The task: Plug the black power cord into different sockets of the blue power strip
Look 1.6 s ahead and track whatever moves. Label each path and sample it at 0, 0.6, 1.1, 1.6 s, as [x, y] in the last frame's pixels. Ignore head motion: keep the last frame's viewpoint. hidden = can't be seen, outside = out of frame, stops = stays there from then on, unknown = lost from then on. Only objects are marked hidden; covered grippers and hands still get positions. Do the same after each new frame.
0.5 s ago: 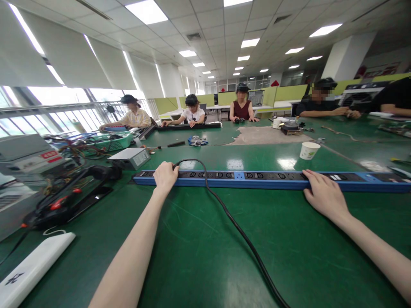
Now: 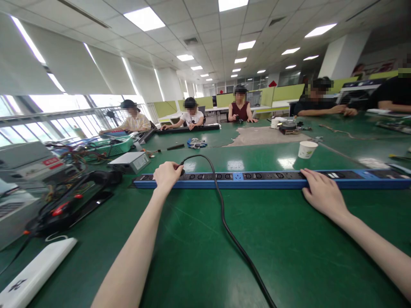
black power cord: [223, 210] [222, 211] [225, 212] [233, 211]

